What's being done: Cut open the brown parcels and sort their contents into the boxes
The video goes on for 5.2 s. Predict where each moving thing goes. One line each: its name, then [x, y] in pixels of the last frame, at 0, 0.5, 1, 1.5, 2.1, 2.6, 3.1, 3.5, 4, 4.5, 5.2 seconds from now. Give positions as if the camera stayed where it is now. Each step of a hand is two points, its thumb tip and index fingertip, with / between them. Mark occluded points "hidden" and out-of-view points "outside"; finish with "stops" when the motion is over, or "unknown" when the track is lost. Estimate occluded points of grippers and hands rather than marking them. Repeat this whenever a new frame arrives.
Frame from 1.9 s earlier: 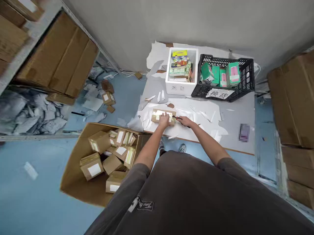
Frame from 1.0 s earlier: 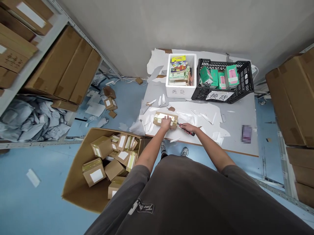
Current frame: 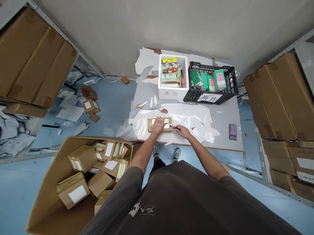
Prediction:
small brown cardboard parcel: [160, 125] [160, 125] [160, 126] [159, 125] [159, 125] [159, 125] [161, 127] [154, 127] [153, 128] [149, 128] [152, 128]
red and black utility knife: [177, 129] [176, 126] [192, 126] [175, 127] [196, 128] [198, 132] stops
left hand: [167, 126]/[164, 119] [167, 126]/[165, 120] [167, 127]/[164, 121] [164, 124]/[162, 120] [165, 125]/[163, 121] [163, 124]/[161, 120] [165, 124]/[163, 121] [154, 128]/[150, 123] [146, 127]/[147, 124] [147, 133]/[150, 127] [151, 136]/[151, 135]
right hand: [175, 129]/[175, 128] [174, 127]/[176, 127] [189, 127]/[190, 128] [173, 130]/[175, 128] [196, 121]/[197, 125] [202, 127]/[200, 131] [169, 128]/[173, 126] [158, 119]/[163, 118] [155, 129]/[162, 122] [151, 131]/[157, 123] [163, 131]/[167, 129]

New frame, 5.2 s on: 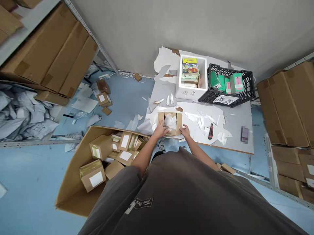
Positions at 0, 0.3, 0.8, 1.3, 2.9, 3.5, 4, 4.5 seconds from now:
white wrapping sheet: [170, 122] [170, 122] [170, 125] [170, 123] hidden [202, 124] [213, 129] [218, 132]
crumpled brown packing paper: hidden hidden hidden hidden [172, 117] [183, 118] [189, 125] [186, 122]
left hand: [169, 131]/[168, 130] [170, 132]/[167, 133] [169, 138]/[168, 137] [170, 139]/[169, 135] [168, 136]/[164, 130] [185, 129]/[189, 117] [192, 124]/[196, 121] [191, 126]/[190, 117]
right hand: [179, 127]/[182, 125] [180, 127]/[182, 125] [175, 124]/[170, 122] [172, 116]/[170, 109] unknown

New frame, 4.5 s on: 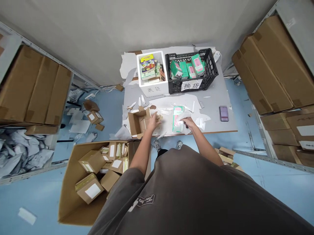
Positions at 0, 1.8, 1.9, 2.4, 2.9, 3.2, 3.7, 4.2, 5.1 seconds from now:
white wrapping sheet: [180, 121] [175, 115] [173, 115] [159, 121] [158, 122] [159, 125] [163, 125] [164, 126] [164, 130]
crumpled brown packing paper: [157, 119] [157, 110] stops
green and pink product box: [178, 118] [170, 119] [170, 119] [169, 119] stops
left hand: [160, 122]/[157, 113] [171, 123]/[165, 112] [170, 124]/[164, 112] [164, 117]/[167, 111] [160, 119]/[163, 118] [156, 123]/[158, 120] [160, 122]/[161, 118] [163, 132]/[164, 122] [165, 113]/[168, 109]
right hand: [180, 120]/[180, 118] [178, 117]/[179, 118] [178, 116]/[179, 117] [163, 115]/[163, 115] [164, 118]/[166, 119] [174, 113]/[174, 115] [173, 122]/[175, 114] [171, 124]/[170, 113] [169, 123]/[170, 113]

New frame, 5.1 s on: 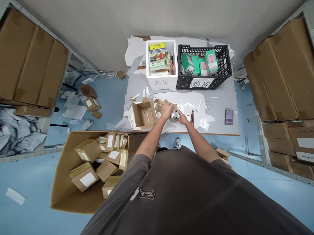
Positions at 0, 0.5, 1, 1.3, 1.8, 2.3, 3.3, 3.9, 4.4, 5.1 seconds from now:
green and pink product box: [174, 114] [175, 115] [174, 115] [173, 115] [172, 115] [173, 117] [172, 123] stops
pink tumbler: hidden hidden hidden hidden [172, 115] [174, 110] [173, 92] [174, 86] [174, 87] [176, 91]
left hand: [171, 109]/[174, 105] [173, 117]/[175, 109] [171, 116]/[174, 108] [174, 121]/[174, 109] [173, 122]/[174, 109] [175, 120]/[174, 109] [174, 106]/[165, 83] [178, 105]/[166, 79] unknown
right hand: [174, 120]/[175, 110] [176, 118]/[177, 111] [177, 115]/[177, 113] [178, 116]/[178, 113] [171, 120]/[172, 114] [176, 112]/[178, 106] [173, 100]/[177, 77] [169, 101]/[179, 77] [171, 100]/[179, 78] [173, 103]/[181, 78]

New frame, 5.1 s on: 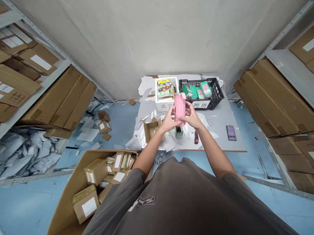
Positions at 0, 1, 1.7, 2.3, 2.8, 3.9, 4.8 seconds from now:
pink tumbler: [180, 109] [182, 114] [180, 114] [181, 114] [180, 120] [180, 131] [180, 131]
left hand: [184, 122]/[174, 102] [184, 125]/[178, 103] [183, 120]/[173, 101] [182, 120]/[176, 104] [180, 113]/[181, 106] [181, 137]/[182, 129] [180, 131]/[179, 127]
right hand: [179, 117]/[183, 101] [181, 123]/[181, 109] [179, 126]/[183, 107] [179, 124]/[185, 107] [179, 129]/[183, 114] [178, 136]/[179, 128] [178, 136]/[179, 129]

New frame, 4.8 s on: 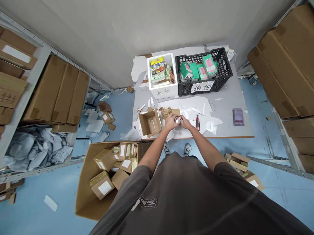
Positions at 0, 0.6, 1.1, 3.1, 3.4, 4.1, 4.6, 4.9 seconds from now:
green and pink product box: [179, 121] [177, 121] [178, 121] [185, 90] [195, 62] [206, 67] stops
left hand: [179, 121]/[177, 116] [174, 124]/[176, 120] [177, 126]/[178, 121] [180, 95]/[177, 87] [191, 66]/[185, 58] [156, 94]/[152, 86] [153, 136]/[153, 130] [153, 139]/[154, 135]
right hand: [177, 125]/[178, 117] [176, 126]/[178, 117] [177, 126]/[178, 117] [182, 94]/[185, 85] [195, 63]/[200, 58] [178, 78]/[180, 65] [156, 130]/[154, 120] [159, 137]/[156, 129]

